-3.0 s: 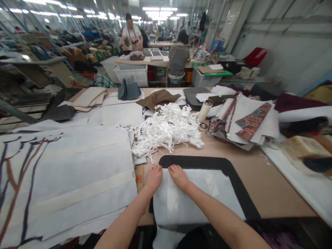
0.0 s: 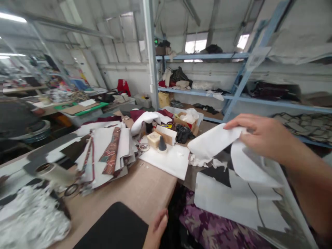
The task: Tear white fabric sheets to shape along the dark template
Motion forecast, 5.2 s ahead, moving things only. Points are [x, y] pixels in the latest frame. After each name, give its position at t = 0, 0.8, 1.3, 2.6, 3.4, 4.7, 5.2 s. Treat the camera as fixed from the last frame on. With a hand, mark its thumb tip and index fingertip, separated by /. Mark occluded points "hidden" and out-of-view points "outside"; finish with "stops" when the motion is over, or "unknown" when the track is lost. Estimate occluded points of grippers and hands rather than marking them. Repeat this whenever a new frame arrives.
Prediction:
white fabric sheet: [236, 149] hidden outside outside outside outside outside
right hand: [238, 130]/[226, 131] outside [117, 232]/[122, 223] [116, 223]/[115, 221] [116, 225]/[113, 222] [120, 226]/[115, 223] [115, 220]/[112, 223]

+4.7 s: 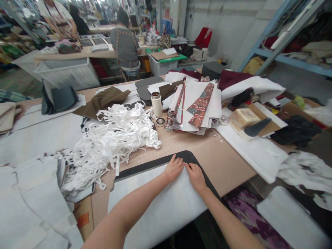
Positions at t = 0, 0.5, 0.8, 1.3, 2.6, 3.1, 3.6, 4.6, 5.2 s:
left hand: [181, 167]/[184, 163] [172, 162]/[173, 158] [171, 162]/[173, 161] [165, 168]/[167, 166] [127, 183]/[130, 181] [118, 185]/[122, 183] [114, 191]/[116, 188] [114, 195]/[117, 188] [110, 202]/[114, 194]
right hand: [189, 169]/[185, 164] [185, 162]/[181, 162] [181, 159]/[178, 160] [182, 165]/[177, 163] [153, 176]/[149, 175] [134, 182]/[133, 183] [122, 179]/[122, 180] [119, 189]/[113, 187] [121, 185]/[114, 181]

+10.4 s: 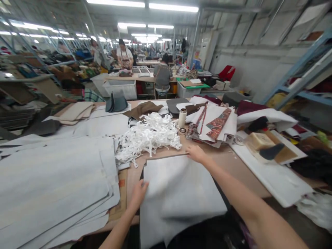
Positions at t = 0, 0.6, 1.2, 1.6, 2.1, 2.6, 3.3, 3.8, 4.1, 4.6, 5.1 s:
white fabric sheet: [179, 194] [177, 192] [176, 195] [172, 194] [172, 190] [172, 190] [173, 190] [174, 190] [175, 190] [175, 192] [176, 193]
left hand: [149, 182]/[149, 185] [144, 184]/[144, 181] [140, 188]/[138, 179] [189, 172]/[192, 170] [197, 167]/[200, 164] [197, 167]/[199, 165] [199, 168]/[200, 167] [199, 170]/[202, 169] [192, 165]/[193, 164] [187, 164]/[188, 165] [187, 166]/[187, 167]
right hand: [190, 158]/[189, 156] [203, 174]/[206, 173] [209, 189]/[207, 187] [201, 169]/[200, 166] [200, 169]/[198, 167] [200, 169]/[198, 166] [205, 173]/[203, 170] [205, 174]/[202, 169] [204, 170]/[200, 169] [199, 163]/[197, 163] [194, 167]/[191, 165]

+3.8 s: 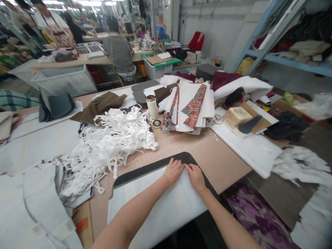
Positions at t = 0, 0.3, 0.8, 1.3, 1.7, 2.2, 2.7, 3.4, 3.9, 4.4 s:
left hand: [181, 169]/[185, 165] [173, 165]/[175, 163] [167, 164]/[169, 165] [168, 168]/[169, 168] [162, 172]/[163, 170] [141, 181]/[143, 177] [128, 188]/[130, 185] [113, 191]/[117, 190] [112, 202]/[114, 197] [112, 204]/[115, 196]
right hand: [189, 170]/[185, 165] [187, 166]/[183, 166] [181, 158]/[179, 158] [176, 165]/[172, 164] [171, 169]/[165, 167] [169, 169]/[165, 167] [171, 172]/[166, 169] [136, 185]/[134, 184] [121, 187]/[119, 187] [119, 196]/[111, 196]

